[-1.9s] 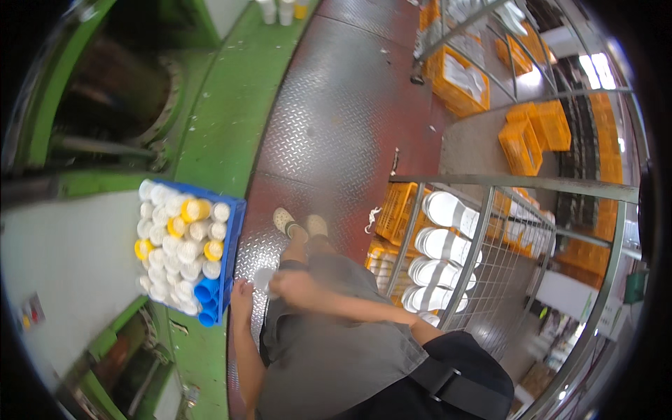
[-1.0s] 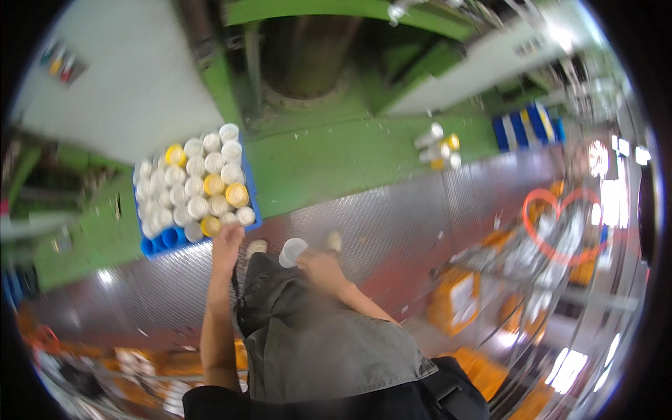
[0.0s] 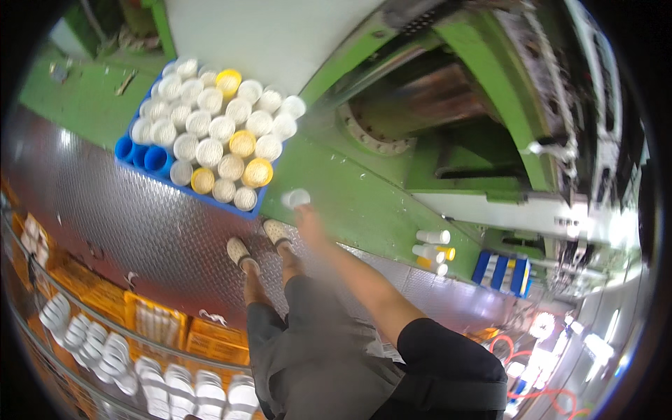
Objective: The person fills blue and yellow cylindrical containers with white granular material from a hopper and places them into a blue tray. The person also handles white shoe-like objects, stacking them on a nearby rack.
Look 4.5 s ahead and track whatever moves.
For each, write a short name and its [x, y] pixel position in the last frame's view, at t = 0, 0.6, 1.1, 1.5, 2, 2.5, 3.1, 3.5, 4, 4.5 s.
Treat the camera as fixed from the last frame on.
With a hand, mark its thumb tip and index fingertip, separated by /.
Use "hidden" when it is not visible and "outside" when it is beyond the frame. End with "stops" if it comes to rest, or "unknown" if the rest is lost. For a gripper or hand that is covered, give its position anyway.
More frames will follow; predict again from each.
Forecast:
small clear plastic cup: [296, 198] [295, 190] [291, 188] [289, 187] stops
yellow cup of white pellets: [257, 173] [257, 173] [257, 173] [257, 173] [257, 173] [260, 178] [247, 226] [243, 232] [239, 235] [246, 230]
right hand: [295, 219]/[295, 210] [296, 208]/[293, 196] [297, 207]/[292, 191] [271, 184]/[265, 174] [259, 181]/[255, 177] [289, 173]/[285, 169] [293, 185]/[289, 180] [256, 180]/[255, 181] [258, 179]/[255, 177] [265, 181]/[261, 179]

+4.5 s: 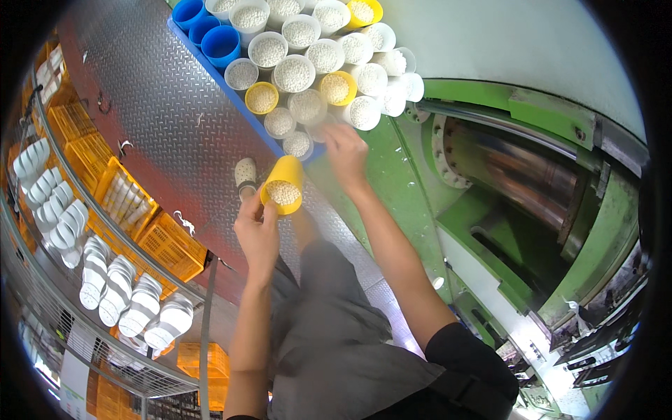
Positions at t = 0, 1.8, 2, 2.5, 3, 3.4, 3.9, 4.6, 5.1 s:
yellow cup of white pellets: [282, 187] [354, 199] [341, 209] [285, 235] [282, 234] [281, 231] [279, 230] [327, 189] [338, 151]
left hand: [269, 204]/[266, 185] [330, 191]/[332, 157] [328, 204]/[324, 171] [299, 229]/[278, 196] [302, 227]/[277, 195] [304, 228]/[276, 192] [298, 222]/[275, 190] [337, 178]/[318, 149] [333, 149]/[318, 123]
right hand: [330, 139]/[327, 134] [337, 194]/[353, 164] [336, 217]/[341, 182] [314, 124]/[313, 121] [311, 119]/[313, 111] [309, 122]/[312, 114] [311, 117]/[312, 114] [355, 157]/[355, 152] [359, 158]/[360, 151]

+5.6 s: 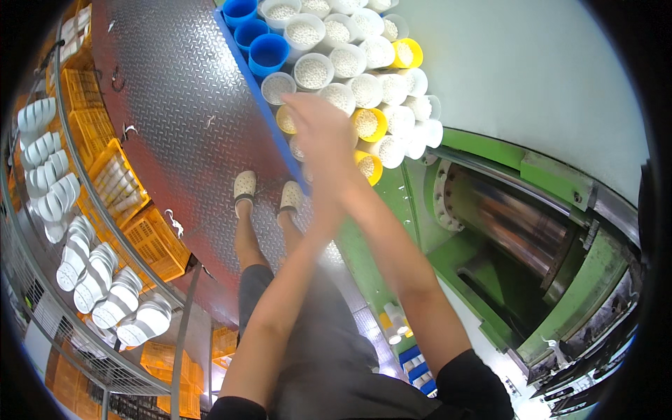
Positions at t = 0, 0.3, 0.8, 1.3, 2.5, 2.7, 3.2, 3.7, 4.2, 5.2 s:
translucent cup stack of white pellets: [337, 100] [337, 100] [337, 100] [337, 100] [303, 160] [289, 158] [276, 146] [246, 139] [239, 127] [312, 105]
left hand: [346, 182]/[337, 162] [298, 222]/[289, 195] [235, 233]/[226, 211] [311, 132]/[324, 94] [300, 176]/[298, 134] [292, 174]/[283, 134] [290, 168]/[275, 122] [261, 155]/[244, 115] [256, 143]/[237, 106] [323, 122]/[296, 88]
right hand: [299, 109]/[291, 99] [275, 94]/[274, 99] [273, 104]/[270, 97] [359, 205]/[361, 200] [321, 169]/[329, 155] [372, 206]/[377, 201] [388, 193]/[394, 184] [311, 106]/[308, 112] [311, 110]/[308, 119] [368, 200]/[372, 195]

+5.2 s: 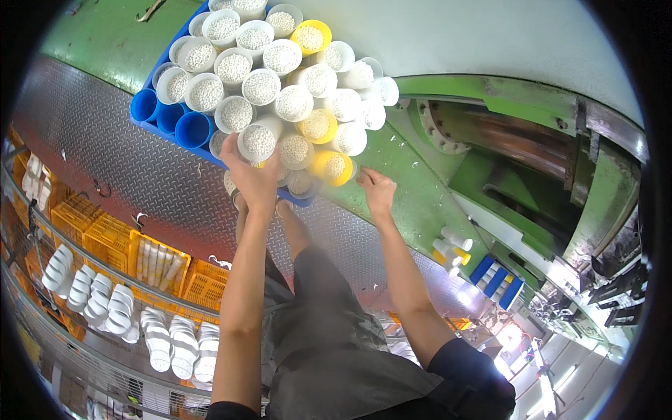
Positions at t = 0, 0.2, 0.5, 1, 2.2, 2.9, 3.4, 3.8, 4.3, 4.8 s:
translucent cup stack of white pellets: [258, 141] [258, 140] [261, 134] [268, 120] [177, 239] [165, 236] [159, 238] [161, 237] [185, 235] [236, 177]
left hand: [278, 147]/[237, 135] [280, 143]/[242, 138] [286, 136]/[250, 127] [288, 122]/[251, 118] [201, 251]/[155, 237] [188, 245]/[149, 232] [185, 251]/[141, 234] [187, 251]/[143, 232] [211, 249]/[166, 229] [255, 193]/[220, 176]
right hand: [363, 174]/[365, 166] [358, 174]/[357, 168] [358, 180]/[356, 175] [353, 200]/[353, 194] [255, 154]/[257, 144] [268, 135]/[271, 125] [265, 128]/[272, 113] [267, 119]/[268, 122] [288, 150]/[288, 149] [362, 181]/[364, 173]

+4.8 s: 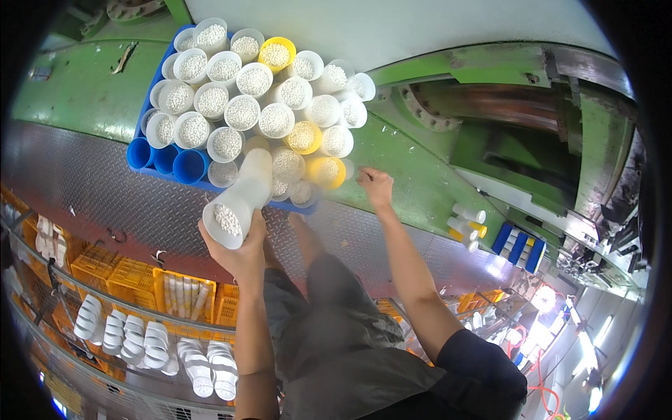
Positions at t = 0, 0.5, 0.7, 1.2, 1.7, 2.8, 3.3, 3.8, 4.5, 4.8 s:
translucent cup stack of white pellets: [237, 202] [245, 171] [244, 177] [237, 197] [244, 188] [254, 183] [238, 201] [247, 172] [258, 151] [258, 151]
left hand: [258, 212]/[223, 204] [262, 170]/[230, 166] [258, 175]/[227, 173] [248, 198]/[221, 196] [259, 190]/[229, 190] [273, 183]/[241, 187] [248, 203]/[218, 203] [266, 168]/[235, 167] [239, 175]/[222, 168] [207, 153]/[175, 132]
right hand: [362, 177]/[362, 170] [358, 182]/[356, 180] [356, 186]/[355, 183] [352, 192]/[351, 187] [350, 195]/[348, 188] [348, 205]/[347, 199] [265, 221]/[264, 193] [261, 221]/[262, 217] [277, 215]/[275, 208] [198, 133]/[195, 130]

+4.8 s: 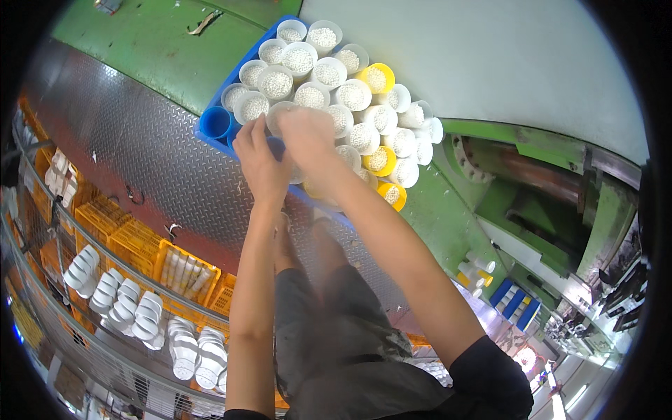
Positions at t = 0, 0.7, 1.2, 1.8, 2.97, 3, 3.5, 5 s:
translucent cup of white pellets: [281, 119] [283, 123] [246, 157] [218, 186] [218, 175] [220, 177] [255, 183] [278, 181]
left hand: [287, 147]/[266, 115] [294, 135]/[274, 102] [264, 169]/[213, 152] [241, 202]/[189, 181] [230, 193]/[190, 165] [233, 195]/[194, 165] [269, 202]/[225, 172] [276, 202]/[254, 161]
right hand: [287, 125]/[284, 121] [405, 189]/[409, 182] [411, 205]/[413, 203] [289, 131]/[289, 136] [406, 192]/[410, 187] [419, 199]/[423, 195] [426, 199]/[427, 195] [300, 227]/[286, 214]

